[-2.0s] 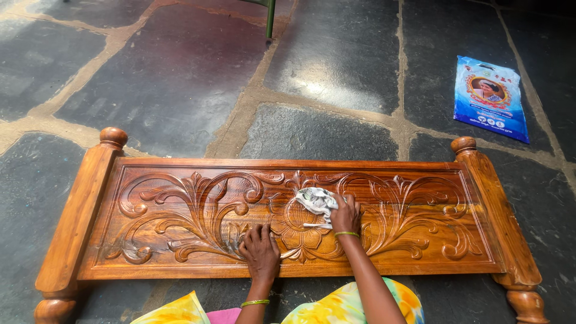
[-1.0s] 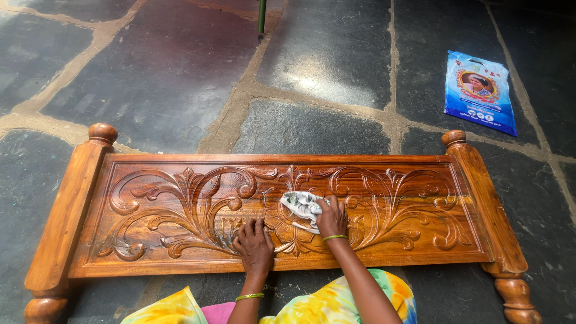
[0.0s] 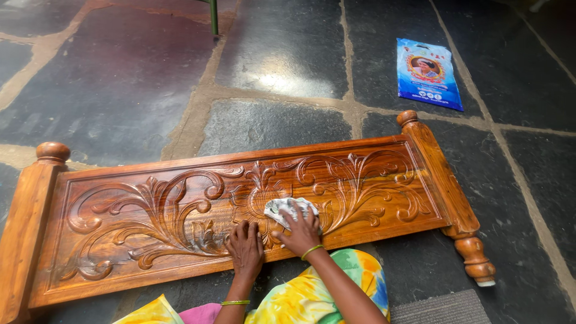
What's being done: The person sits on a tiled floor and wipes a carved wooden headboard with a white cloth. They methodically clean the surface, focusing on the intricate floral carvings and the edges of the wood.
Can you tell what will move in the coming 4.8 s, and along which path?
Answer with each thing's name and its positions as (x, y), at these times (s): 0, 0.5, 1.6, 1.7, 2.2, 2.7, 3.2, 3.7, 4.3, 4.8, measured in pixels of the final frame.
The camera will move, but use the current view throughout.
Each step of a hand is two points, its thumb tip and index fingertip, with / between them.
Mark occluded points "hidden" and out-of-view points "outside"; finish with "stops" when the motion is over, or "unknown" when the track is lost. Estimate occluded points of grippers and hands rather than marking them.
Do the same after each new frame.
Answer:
white patterned cloth: (290, 210) (301, 237) (299, 237) (299, 234) (308, 230) (303, 226) (302, 233) (317, 216) (309, 222) (294, 223)
left hand: (258, 235)/(253, 222) (258, 235)/(254, 223) (264, 236)/(260, 224) (260, 238)/(255, 226) (260, 240)/(255, 229) (259, 242)/(255, 231) (259, 241)/(257, 233) (258, 240)/(256, 233) (260, 240)/(258, 233) (254, 209)/(265, 203)
right hand: (281, 235)/(282, 210) (310, 242)/(305, 237) (298, 240)/(300, 233) (300, 237)/(301, 230) (309, 233)/(310, 225) (302, 224)/(301, 219) (301, 232)/(302, 227) (317, 213)/(318, 206) (308, 220)/(311, 215) (297, 223)/(299, 217)

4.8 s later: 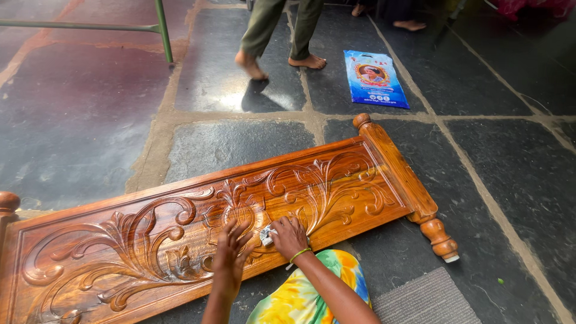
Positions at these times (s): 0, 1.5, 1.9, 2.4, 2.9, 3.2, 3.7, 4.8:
white patterned cloth: (268, 235) (282, 199) (293, 219) (286, 200) (291, 221) (284, 202) (297, 218) (279, 248)
left hand: (223, 227)/(235, 219) (250, 248)/(244, 235) stops
right hand: (271, 235)/(272, 228) (286, 212)/(287, 205) (296, 228)/(299, 221) (288, 210)/(292, 204) (293, 230)/(297, 224) (286, 212)/(290, 209) (297, 225)/(303, 219) (280, 250)/(284, 253)

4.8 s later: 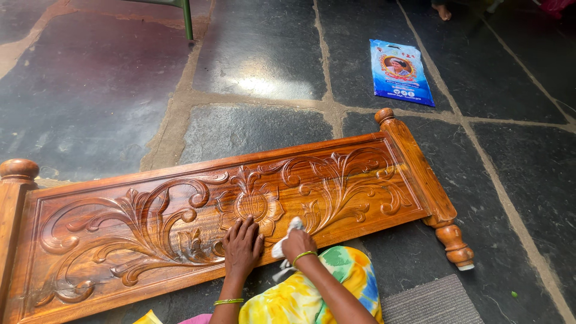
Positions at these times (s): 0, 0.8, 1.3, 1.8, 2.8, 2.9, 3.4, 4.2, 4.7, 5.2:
white patterned cloth: (288, 238) (279, 219) (297, 203) (308, 184) (270, 174) (273, 170) (259, 167) (304, 165) (333, 183) (307, 205)
left hand: (261, 236)/(254, 223) (262, 234)/(248, 218) (304, 220)/(300, 202) (299, 190)/(305, 179) (271, 186)/(255, 182) (271, 178)/(258, 173) (254, 178)/(243, 172) (289, 165)/(294, 157) (324, 193)/(329, 179) (307, 222)/(299, 198)
right hand: (289, 240)/(292, 243) (328, 211)/(334, 199) (321, 221)/(334, 208) (320, 218)/(334, 209) (321, 216)/(334, 210) (321, 215)/(335, 210) (320, 214)/(333, 204) (312, 212)/(319, 199) (321, 208)/(321, 208) (314, 207)/(315, 197)

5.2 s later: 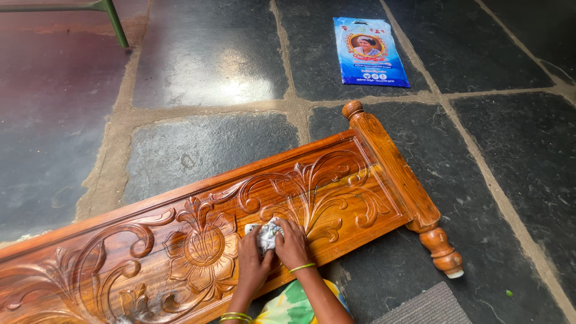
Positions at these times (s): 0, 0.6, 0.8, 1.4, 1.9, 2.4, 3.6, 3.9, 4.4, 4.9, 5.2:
white patterned cloth: (267, 234) (302, 214) (296, 220) (291, 201) (277, 179) (292, 204) (342, 232) (334, 222) (309, 215) (309, 199) (300, 180)
left hand: (271, 251)/(258, 226) (258, 247)/(249, 235) (252, 253)/(245, 243) (251, 256)/(246, 247) (251, 256)/(245, 247) (251, 257)/(246, 248) (253, 257)/(250, 252) (255, 258)/(249, 248) (276, 258)/(271, 243) (301, 215)/(300, 201) (292, 194)/(292, 182)
right hand: (277, 232)/(277, 221) (293, 229)/(299, 204) (291, 235)/(292, 213) (291, 210)/(289, 198) (278, 187)/(271, 177) (301, 212)/(294, 198) (340, 241)/(344, 223) (338, 233)/(335, 213) (308, 224)/(314, 205) (322, 216)/(311, 197) (313, 195)/(301, 178)

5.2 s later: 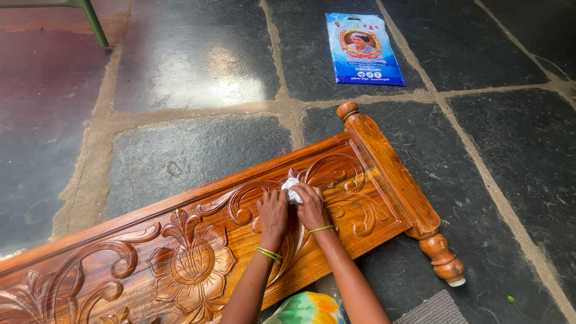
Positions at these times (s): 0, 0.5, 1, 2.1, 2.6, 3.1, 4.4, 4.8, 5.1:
white patterned cloth: (292, 189) (300, 184) (294, 184) (321, 170) (332, 172) (311, 185) (350, 210) (316, 197) (362, 197)
left hand: (284, 203)/(284, 190) (294, 222)/(291, 204) (295, 224)/(293, 206) (289, 221)/(285, 203) (284, 223)/(278, 205) (285, 222)/(279, 205) (289, 223)/(285, 206) stops
right hand: (306, 204)/(293, 187) (312, 199)/(303, 182) (310, 197)/(296, 181) (328, 187)/(323, 168) (336, 187)/(336, 171) (315, 202)/(313, 183) (353, 227)/(355, 211) (325, 214)/(318, 195) (356, 212)/(367, 197)

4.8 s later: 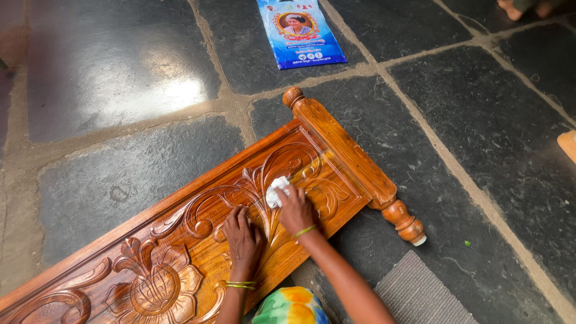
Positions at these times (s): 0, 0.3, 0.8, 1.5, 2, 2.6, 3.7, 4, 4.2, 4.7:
white patterned cloth: (277, 191) (322, 181) (343, 195) (315, 218) (295, 211) (186, 310) outside outside outside outside
left hand: (253, 225)/(245, 208) (252, 224)/(246, 208) (254, 225)/(247, 210) (241, 285)/(234, 272) (218, 298)/(210, 287) outside/(160, 317) outside outside outside outside
right hand: (289, 205)/(279, 188) (318, 197)/(326, 180) (342, 209)/(348, 195) (313, 233)/(318, 217) (292, 225)/(298, 208) (179, 317)/(181, 300) (210, 295)/(206, 279) (209, 295)/(208, 278) (209, 294)/(208, 277) (209, 290)/(208, 273)

